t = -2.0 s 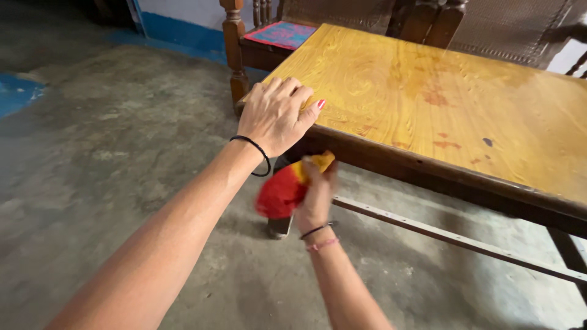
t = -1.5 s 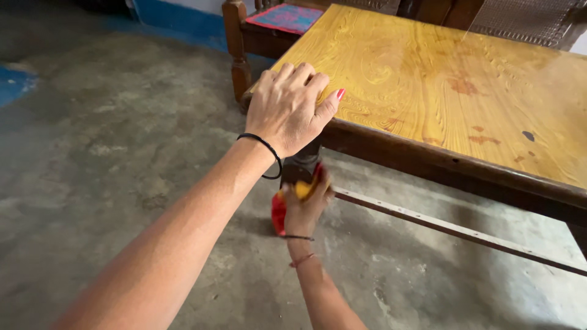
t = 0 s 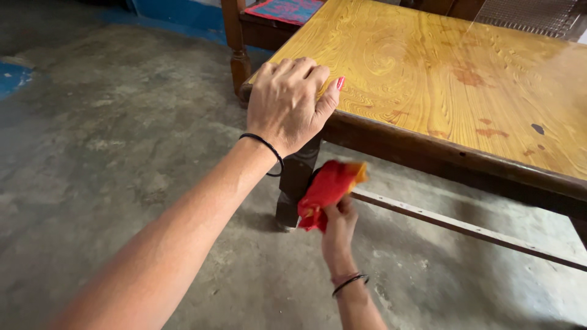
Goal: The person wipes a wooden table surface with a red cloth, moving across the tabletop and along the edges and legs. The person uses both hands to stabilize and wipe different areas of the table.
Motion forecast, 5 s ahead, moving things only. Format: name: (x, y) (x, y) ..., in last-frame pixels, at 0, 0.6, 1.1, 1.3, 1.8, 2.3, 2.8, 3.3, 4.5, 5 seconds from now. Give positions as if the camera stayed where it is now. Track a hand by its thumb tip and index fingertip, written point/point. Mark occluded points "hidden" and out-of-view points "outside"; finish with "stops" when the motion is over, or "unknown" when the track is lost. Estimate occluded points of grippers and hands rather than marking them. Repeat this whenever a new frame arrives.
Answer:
red and yellow cloth: (328, 190) (310, 205) (310, 198) (305, 209) (291, 237) (297, 208) (311, 182) (335, 168) (553, 235) outside
left hand: (339, 84)/(322, 84) (337, 83)/(323, 84) (339, 83)/(323, 86) (339, 81)/(323, 83) (337, 82)/(320, 85) (333, 79)/(320, 81) (327, 80)/(322, 83) (341, 82)/(332, 85) outside outside
right hand: (322, 199)/(327, 192) (282, 197)/(305, 187) (290, 191)/(315, 185) (284, 203)/(314, 189) (275, 223)/(304, 213) (282, 215)/(312, 202) (296, 204)/(319, 183) (345, 178)/(355, 155) outside outside

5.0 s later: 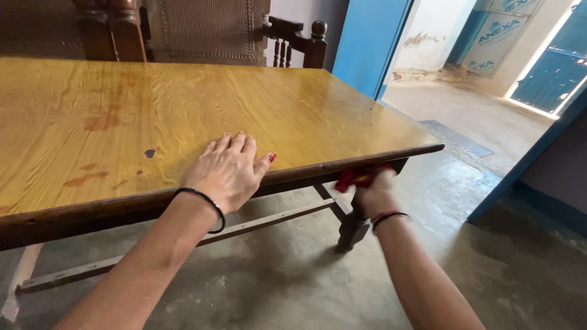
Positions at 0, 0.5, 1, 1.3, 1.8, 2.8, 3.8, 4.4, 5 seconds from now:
red and yellow cloth: (358, 177) (264, 198) (354, 174) (316, 184) (372, 180) (387, 184) (351, 218) (353, 231) (354, 220)
left hand: (267, 156)/(246, 136) (280, 150)/(260, 131) (279, 148)/(261, 132) (279, 148)/(259, 132) (323, 155)/(297, 133) (392, 169)/(395, 130) (388, 170)/(386, 125) stops
right hand: (374, 156)/(363, 154) (263, 194)/(278, 181) (355, 165)/(368, 160) (315, 188)/(320, 171) (360, 184)/(388, 172) (363, 189)/(394, 178) (347, 219)/(368, 209) (343, 222)/(368, 219) (341, 214)/(369, 210)

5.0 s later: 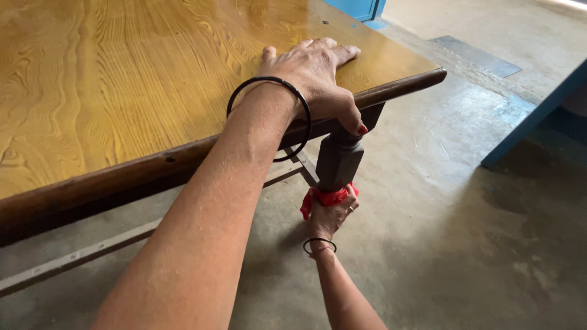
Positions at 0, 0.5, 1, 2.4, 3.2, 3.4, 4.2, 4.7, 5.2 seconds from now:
red and yellow cloth: (328, 197) (327, 187) (326, 202) (348, 199) (356, 68) (352, 60) outside outside outside
left hand: (353, 135)/(351, 48) (349, 134)/(348, 43) (349, 127)/(346, 39) (345, 144)/(342, 47) (206, 60)/(211, 35) (197, 52)/(201, 26) (179, 17)/outside (173, 17)/(169, 0) (151, 22)/(146, 5)
right hand: (311, 190)/(349, 183) (317, 186)/(353, 170) (319, 195)/(343, 178) (361, 183)/(353, 172) (354, 83)/(372, 39) (350, 70)/(371, 41) (294, 3)/(301, 15) outside outside

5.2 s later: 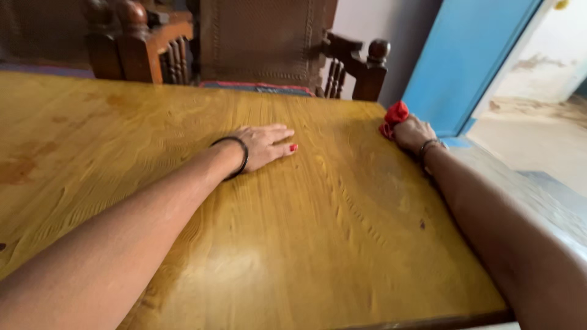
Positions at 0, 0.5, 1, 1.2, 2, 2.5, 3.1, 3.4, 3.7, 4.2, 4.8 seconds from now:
red and yellow cloth: (394, 118) (393, 128) (415, 154) (432, 171) (412, 144) (421, 159) (393, 128) (481, 233) (407, 148) (383, 117) (451, 191)
left hand: (292, 150)/(289, 131) (288, 156)/(289, 137) (286, 151)/(284, 131) (290, 153)/(289, 133) (295, 152)/(296, 132) (298, 151)/(299, 131) (297, 153)/(300, 134) (296, 154)/(299, 133) (303, 153)/(305, 131) (298, 156)/(303, 139) (303, 152)/(303, 130)
right hand: (398, 130)/(400, 132) (398, 136)/(404, 134) (417, 167)/(421, 164) (430, 181)/(428, 176) (408, 146)/(408, 152) (427, 175)/(421, 173) (393, 135)/(395, 134) (495, 254)/(493, 239) (410, 157)/(415, 161) (385, 123)/(387, 125) (461, 209)/(463, 207)

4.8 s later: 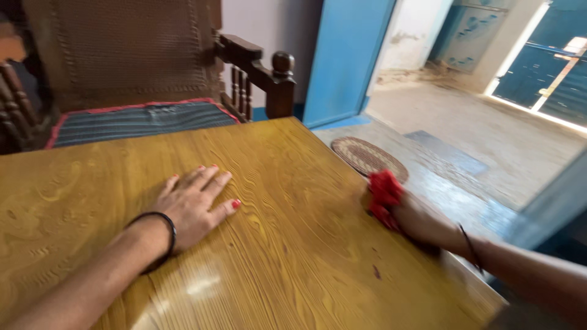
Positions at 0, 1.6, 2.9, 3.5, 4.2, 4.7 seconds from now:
red and yellow cloth: (384, 195) (57, 141) (202, 128) outside outside outside
left hand: (233, 204)/(225, 173) outside outside outside outside outside
right hand: (398, 212)/(397, 208) (67, 148)/(75, 142) (203, 135)/(189, 129) (7, 174)/(16, 157) outside outside

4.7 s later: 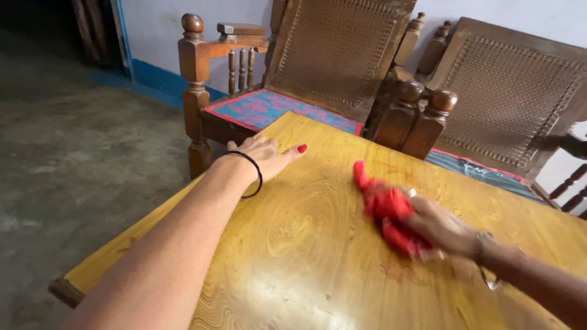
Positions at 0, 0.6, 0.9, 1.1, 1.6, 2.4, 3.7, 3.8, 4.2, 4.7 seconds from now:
red and yellow cloth: (389, 213) (272, 115) (216, 204) (260, 322) (513, 243) (552, 292) outside outside (568, 293) outside
left hand: (304, 148)/(273, 143) (288, 132)/(263, 126) (304, 113)/(275, 133) (361, 140)/(308, 150) (505, 229)/(468, 210) (510, 249)/(507, 223) (507, 248)/(500, 223) stops
right hand: (391, 210)/(378, 213) (279, 131)/(284, 125) (226, 230)/(234, 222) (289, 326)/(252, 283) (534, 242)/(536, 232) outside/(580, 310) outside outside outside outside

